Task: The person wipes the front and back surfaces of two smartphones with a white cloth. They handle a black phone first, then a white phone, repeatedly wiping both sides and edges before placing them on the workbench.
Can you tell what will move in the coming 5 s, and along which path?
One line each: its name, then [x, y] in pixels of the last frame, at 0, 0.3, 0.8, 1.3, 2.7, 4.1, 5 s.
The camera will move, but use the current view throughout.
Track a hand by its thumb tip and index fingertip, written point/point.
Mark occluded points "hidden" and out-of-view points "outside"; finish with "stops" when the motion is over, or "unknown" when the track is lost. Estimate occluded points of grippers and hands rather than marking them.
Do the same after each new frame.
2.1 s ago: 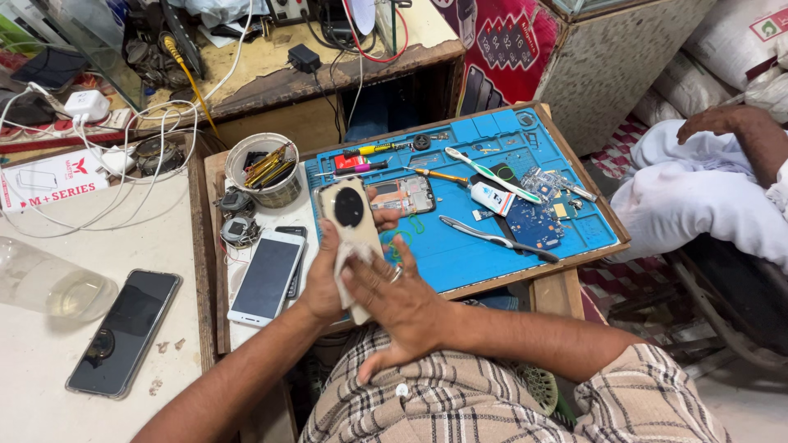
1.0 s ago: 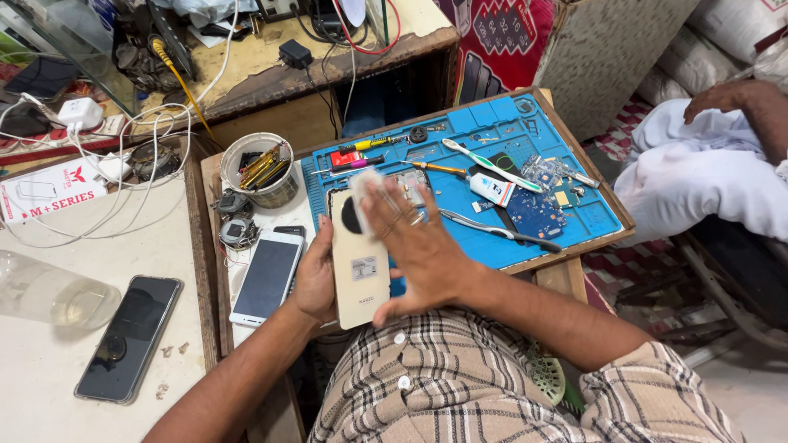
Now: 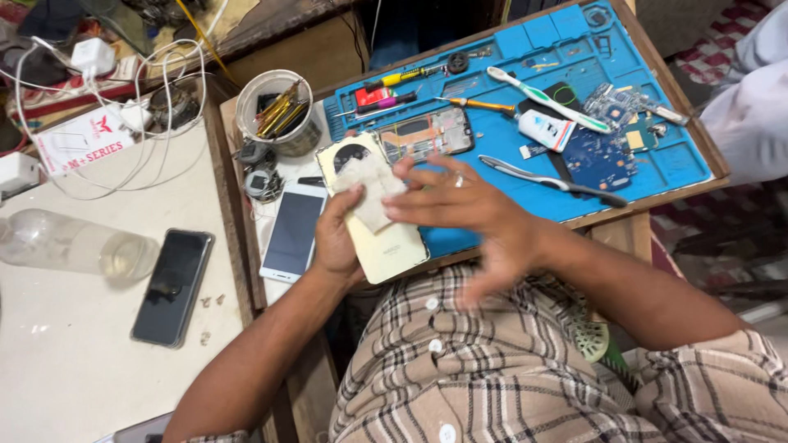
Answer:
cream smartphone with round camera and black screen: [371, 207] [373, 209] [386, 211] [385, 207] [404, 227] [385, 208] [408, 225]
white wiping cloth: [371, 193] [383, 206] [391, 215] [392, 212] [413, 135] [381, 215] [391, 201]
left hand: [358, 186]/[389, 161] [376, 201]/[373, 149] [381, 192]/[386, 158] [369, 176]/[394, 151] [359, 170]/[414, 157] [327, 169]/[373, 133] [352, 173]/[400, 139]
right hand: [457, 317]/[392, 209] [435, 256]/[412, 189] [412, 261]/[400, 196] [411, 267]/[395, 206] [402, 281]/[416, 146] [395, 318]/[383, 213] [405, 312]/[385, 203]

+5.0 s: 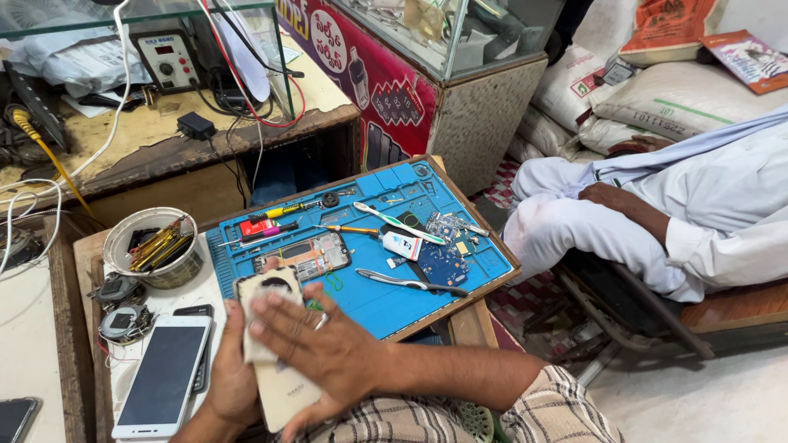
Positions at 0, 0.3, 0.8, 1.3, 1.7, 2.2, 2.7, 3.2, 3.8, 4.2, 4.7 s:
cream smartphone with round camera and black screen: [284, 345] [266, 342] [247, 339] [291, 363] [306, 373] [297, 356] [294, 357] [308, 347] [276, 351] [286, 351] [258, 341]
white wiping cloth: [266, 324] [279, 354] [275, 383] [314, 324] [316, 309] [284, 294] [298, 312] [311, 315] [283, 330] [292, 292] [247, 355]
left hand: [224, 303]/[273, 266] [199, 297]/[255, 261] [182, 306]/[241, 270] [242, 316]/[304, 308] [265, 325]/[326, 334] [274, 323]/[305, 310] [276, 321]/[308, 307] [298, 318]/[317, 305] [268, 338]/[276, 295] [233, 313]/[273, 284] [166, 313]/[245, 264]
right hand: [287, 441]/[260, 327] [291, 412]/[259, 384] [301, 402]/[268, 391] [316, 328]/[305, 300] [317, 310]/[313, 290] [306, 402]/[286, 307] [408, 215]/[386, 182] [463, 229]/[362, 210] [315, 427]/[285, 330] [308, 428]/[278, 309] outside/[245, 336]

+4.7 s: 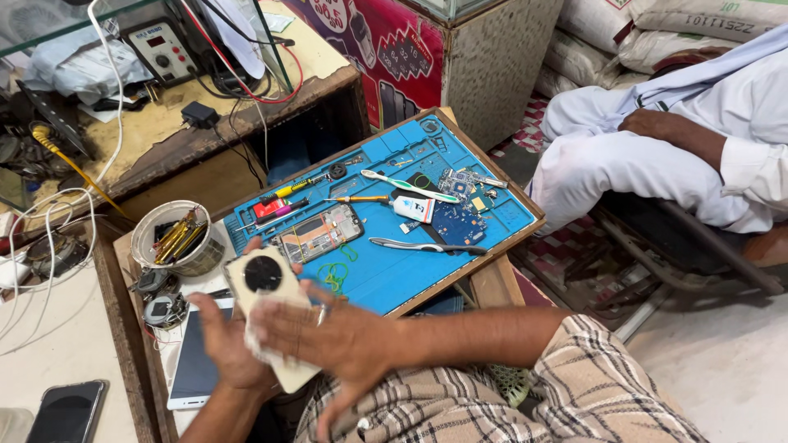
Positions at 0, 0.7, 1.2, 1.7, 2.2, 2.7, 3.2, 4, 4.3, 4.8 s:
cream smartphone with round camera and black screen: [278, 317] [308, 343] [268, 318] [251, 315] [309, 338] [233, 317] [288, 320] [281, 316] [300, 321] [274, 312]
white wiping cloth: [264, 332] [279, 278] [293, 305] [294, 359] [278, 270] [285, 351] [267, 309] [282, 370] [274, 307] [276, 372]
left hand: [185, 301]/[259, 246] [272, 294]/[316, 275] [224, 286]/[257, 258] [194, 282]/[229, 241] [239, 297]/[310, 265] [160, 299]/[201, 244] [235, 298]/[268, 250] [225, 287]/[263, 237] [252, 280]/[290, 253] [221, 285]/[260, 242]
right hand: [321, 432]/[257, 316] [320, 381]/[280, 267] [330, 388]/[291, 293] [321, 394]/[280, 335] [307, 401]/[268, 271] [311, 347]/[270, 344] [315, 407]/[269, 299] [334, 400]/[270, 347] [324, 403]/[276, 289] [329, 436]/[260, 350]

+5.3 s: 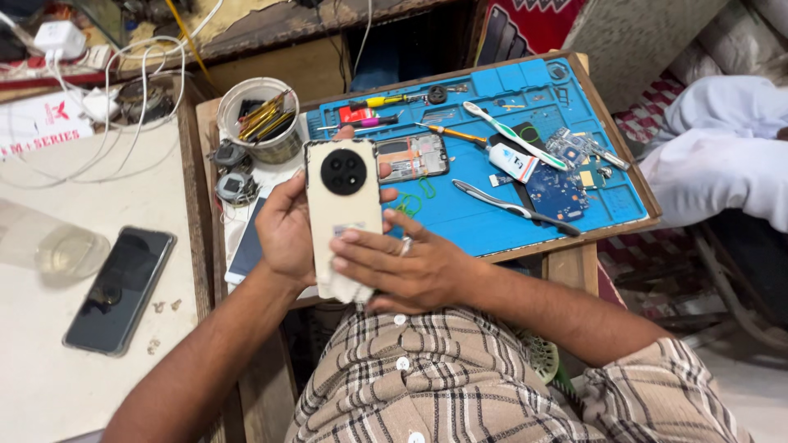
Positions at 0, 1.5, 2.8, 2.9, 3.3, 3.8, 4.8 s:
cream smartphone with round camera and black screen: [345, 218] [331, 189] [360, 206] [367, 210] [376, 216] [376, 223] [373, 222]
white wiping cloth: [346, 277] [395, 267] [363, 231] [369, 191] [397, 151] [367, 191] [378, 184]
left hand: [302, 174]/[350, 137] [253, 173]/[360, 149] [305, 173]/[377, 165] [311, 179]/[379, 165] [331, 174]/[395, 167] [328, 186]/[385, 178] [336, 178]/[387, 170]
right hand: [367, 309]/[341, 269] [387, 259]/[381, 257] [387, 328]/[352, 249] [382, 311]/[363, 210] [370, 300]/[359, 187] [387, 320]/[364, 216] [383, 306]/[356, 221]

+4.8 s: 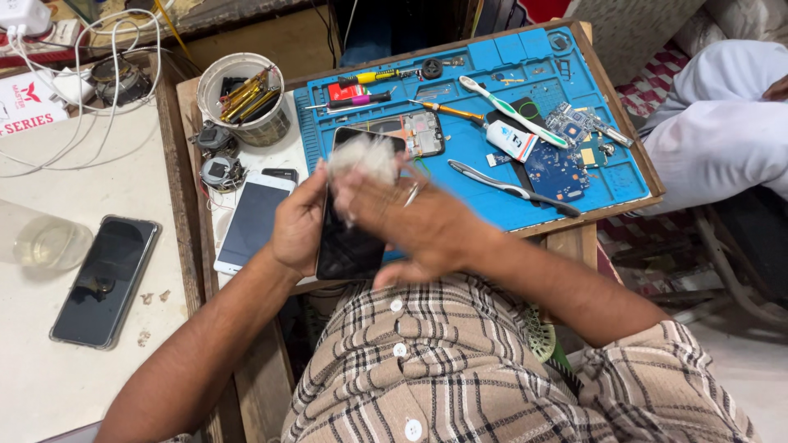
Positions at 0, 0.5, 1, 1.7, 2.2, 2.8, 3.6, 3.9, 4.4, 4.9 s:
cream smartphone with round camera and black screen: [361, 206] [362, 199] [335, 191] [337, 188] [356, 204] [358, 208] [343, 193] [324, 174] stops
white wiping cloth: [363, 166] [403, 139] [359, 218] [343, 235] [385, 147] [346, 208] [376, 151] [356, 205] [349, 199] [360, 184]
left hand: [318, 161]/[374, 151] [311, 155]/[382, 156] [281, 151]/[351, 138] [284, 151]/[355, 136] [296, 156]/[381, 161] [263, 155]/[382, 160] [297, 143]/[366, 146] [268, 134]/[344, 128] stops
right hand: [373, 293]/[341, 205] [399, 244]/[393, 153] [377, 250]/[355, 243] [384, 315]/[334, 253] [381, 274]/[359, 189] [372, 294]/[342, 243] [370, 258]/[357, 187] [358, 272]/[335, 239] [360, 270]/[335, 235] [391, 220]/[364, 204]

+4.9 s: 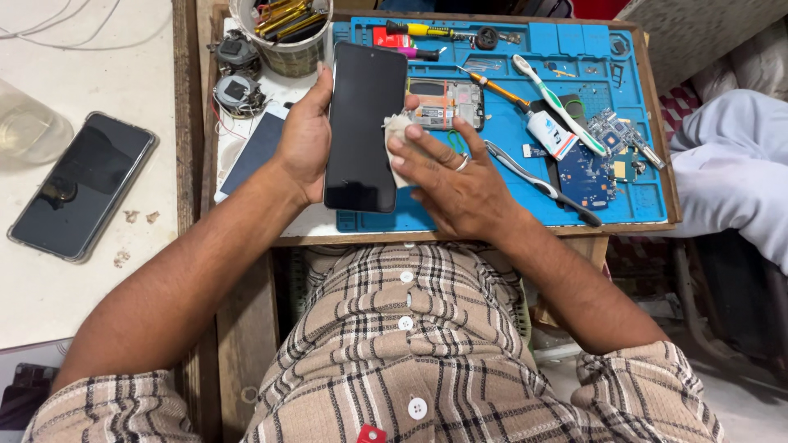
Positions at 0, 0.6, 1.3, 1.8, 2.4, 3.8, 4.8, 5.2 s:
cream smartphone with round camera and black screen: [366, 128] [394, 174] [390, 159] [391, 164] [381, 142] [408, 180] [413, 189] [408, 190]
white wiping cloth: [401, 145] [426, 111] [411, 166] [453, 109] [438, 154] [462, 168] [458, 184] [469, 177]
left hand: [321, 67]/[399, 79] [374, 108]/[426, 129] [355, 97]/[422, 132] [332, 76]/[422, 111] [285, 63]/[416, 91] [350, 116]/[432, 132] [357, 131]/[432, 120] [339, 116]/[442, 139]
right hand: [422, 191]/[402, 167] [399, 231]/[405, 127] [405, 254]/[390, 173] [398, 213]/[409, 135] [431, 180]/[425, 175] [466, 144]/[448, 129] [457, 141]/[449, 154] [487, 137]/[452, 140]

